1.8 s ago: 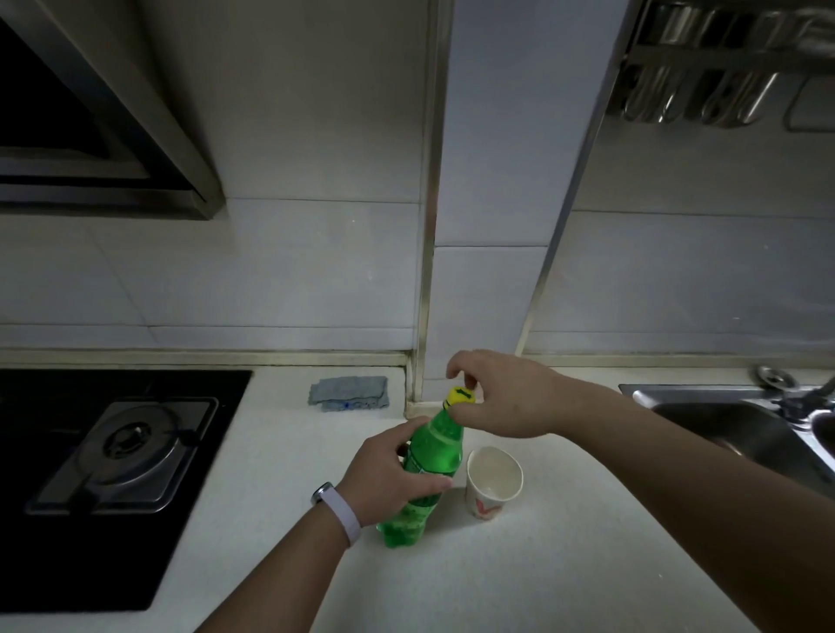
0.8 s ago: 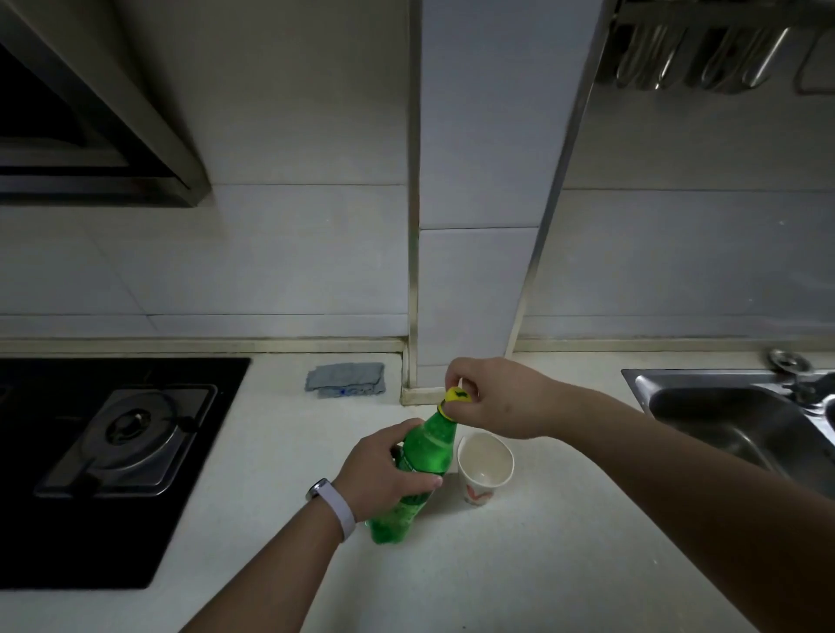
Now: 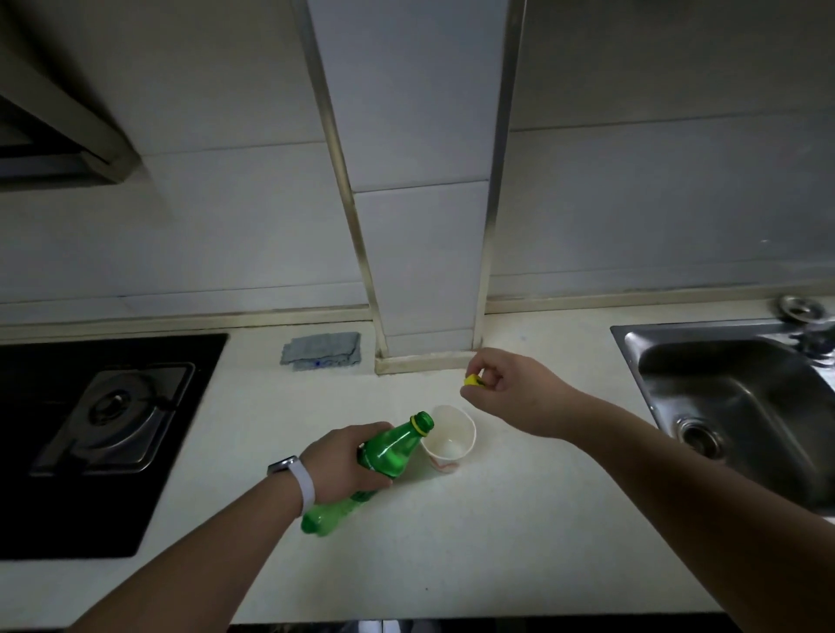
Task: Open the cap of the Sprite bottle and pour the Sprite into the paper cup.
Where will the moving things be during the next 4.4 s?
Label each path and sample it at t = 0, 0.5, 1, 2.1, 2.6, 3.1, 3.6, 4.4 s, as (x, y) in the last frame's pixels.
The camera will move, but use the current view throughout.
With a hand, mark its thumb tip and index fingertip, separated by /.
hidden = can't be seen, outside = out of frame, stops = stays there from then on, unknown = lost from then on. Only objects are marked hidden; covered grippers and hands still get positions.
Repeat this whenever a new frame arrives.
green Sprite bottle: (369, 472) (365, 481) (364, 485) (356, 484) (359, 486) (354, 487) (356, 486) (381, 470)
yellow bottle cap: (472, 381) (494, 391) (501, 398) (497, 402) (491, 407) (491, 408) (494, 414) (484, 423)
left hand: (390, 482)/(397, 431) (392, 487)/(398, 430) (394, 489)/(398, 436) (387, 489)/(390, 444) (387, 489)/(393, 437) (383, 489)/(389, 437) (383, 491)/(392, 453) (407, 483)/(405, 422)
right hand: (462, 388)/(468, 381) (483, 396)/(490, 393) (489, 402)/(498, 399) (486, 404)/(492, 403) (481, 410)/(490, 410) (480, 411)/(487, 410) (484, 416)/(492, 418) (474, 433)/(480, 418)

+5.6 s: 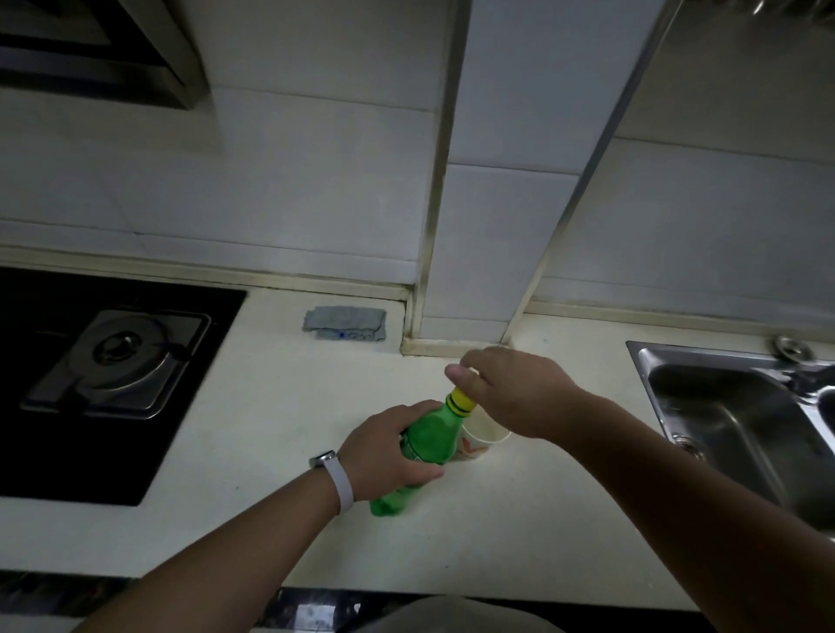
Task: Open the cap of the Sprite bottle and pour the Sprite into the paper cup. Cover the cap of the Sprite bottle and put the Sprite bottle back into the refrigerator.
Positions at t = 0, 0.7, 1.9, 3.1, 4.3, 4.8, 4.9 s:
green Sprite bottle: (419, 453) (408, 445) (422, 450) (413, 430) (455, 401) (268, 523) (184, 581)
yellow bottle cap: (462, 398) (456, 389) (474, 398) (466, 384) (407, 301) (163, 420) (55, 480)
left hand: (445, 468)/(441, 400) (433, 460)/(435, 393) (446, 464)/(452, 400) (435, 442)/(443, 383) (487, 398)/(463, 349) (300, 527)/(236, 465) (206, 593)/(132, 524)
right hand: (443, 368)/(463, 377) (447, 395)/(447, 382) (457, 401)/(472, 402) (462, 384)/(461, 382) (483, 407)/(456, 427) (321, 509)/(297, 541) (257, 557)/(232, 589)

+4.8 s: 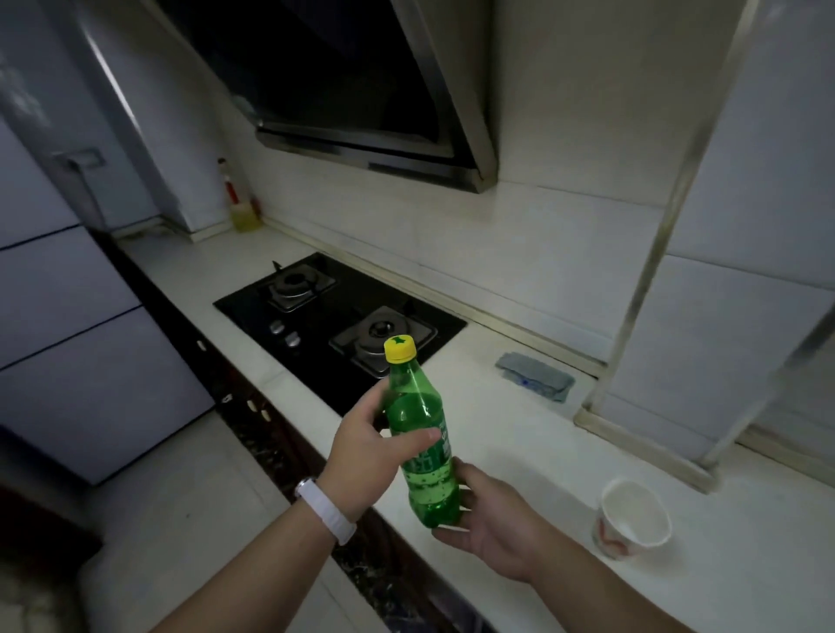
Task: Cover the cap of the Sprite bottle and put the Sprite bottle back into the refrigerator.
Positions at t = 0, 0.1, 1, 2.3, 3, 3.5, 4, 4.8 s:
green Sprite bottle: (420, 437) (372, 438) (38, 459) (2, 327) outside outside outside outside
yellow bottle cap: (399, 348) (351, 353) outside outside outside outside outside outside
white upper refrigerator door: (23, 196) (23, 196) (23, 196) (23, 196) (23, 196) (23, 196) (23, 196) outside
left hand: (437, 436)/(421, 384) (382, 436)/(370, 385) (26, 449)/(12, 427) outside outside outside outside outside
right hand: (451, 462)/(428, 475) (404, 463)/(385, 474) (93, 468)/(81, 486) (38, 334)/(36, 349) outside outside outside outside

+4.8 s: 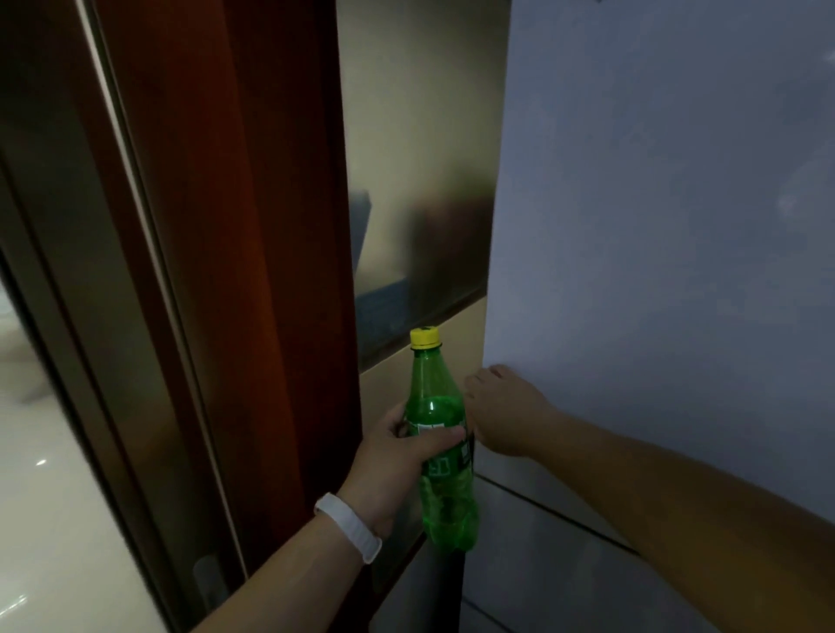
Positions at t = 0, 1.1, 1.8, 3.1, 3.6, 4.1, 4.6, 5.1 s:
green Sprite bottle: (440, 445) (401, 510) (327, 632) hidden hidden hidden hidden hidden
yellow bottle cap: (424, 337) (382, 382) (329, 469) hidden hidden hidden hidden hidden
white upper refrigerator door: (672, 248) (674, 303) (818, 374) hidden hidden hidden hidden outside
left hand: (462, 435)/(453, 408) (423, 492)/(415, 461) (362, 618)/(365, 565) unknown
right hand: (473, 416)/(469, 400) (459, 498)/(468, 474) (431, 628)/(448, 604) unknown

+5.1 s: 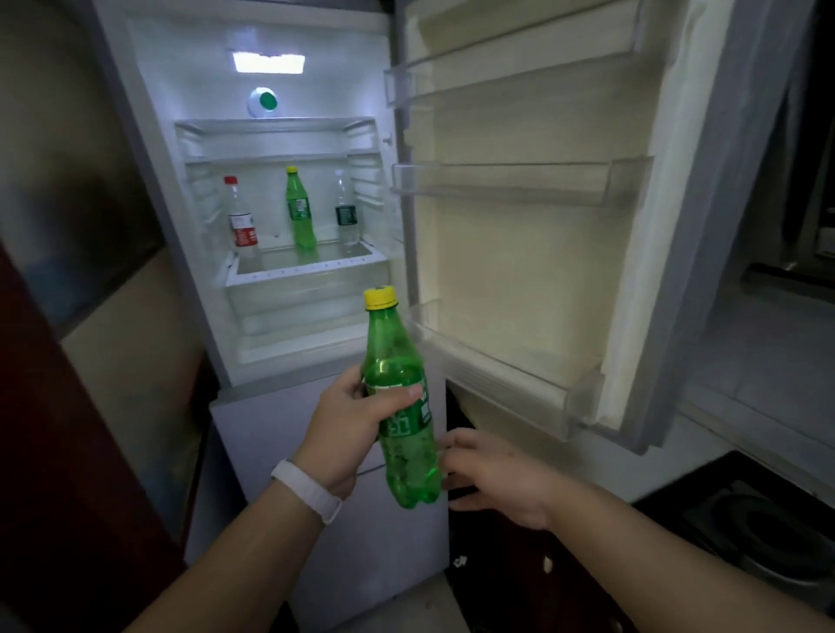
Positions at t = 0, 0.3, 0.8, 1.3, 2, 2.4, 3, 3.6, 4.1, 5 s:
green Sprite bottle: (399, 402) (338, 395) (304, 343) (302, 277) (292, 229) (282, 220) stops
yellow bottle cap: (380, 298) (317, 290) (285, 255) (288, 206) (279, 174) (274, 174) stops
left hand: (420, 391)/(412, 371) (362, 383)/(356, 363) (319, 328)/(311, 313) (315, 265)/(307, 254) (302, 221)/(294, 212) (293, 216)/(283, 201) (285, 210)/(277, 202) (283, 208)/(268, 215) (280, 269)/(275, 275) (277, 368)/(274, 362)
right hand: (430, 462)/(420, 453) (369, 452)/(359, 452) (324, 394)/(315, 391) (313, 318)/(307, 316) (303, 260)/(300, 258) (292, 252)/(287, 248) (287, 247)/(283, 243) (291, 239)/(295, 239) (314, 273)/(319, 273) (334, 329)/(342, 331)

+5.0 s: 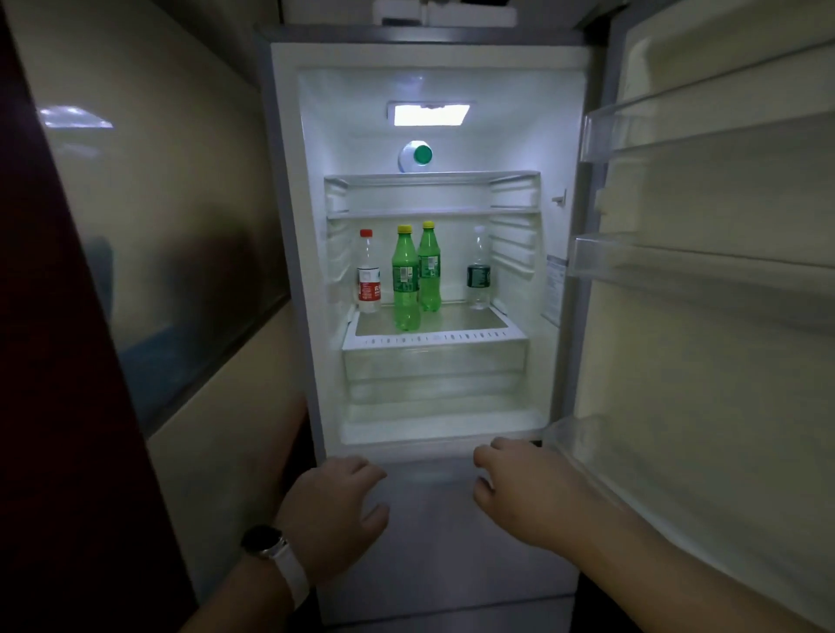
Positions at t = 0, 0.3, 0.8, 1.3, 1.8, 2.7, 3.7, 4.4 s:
white upper refrigerator door: (718, 287) (718, 287) (718, 287) outside outside outside (449, 285) (449, 276)
left hand: (387, 511)/(383, 489) (385, 582)/(385, 556) outside outside outside outside (324, 534)/(276, 477) (330, 422)/(282, 395)
right hand: (472, 467)/(480, 465) (494, 558)/(510, 565) outside outside outside outside (405, 517)/(387, 439) (383, 426)/(352, 388)

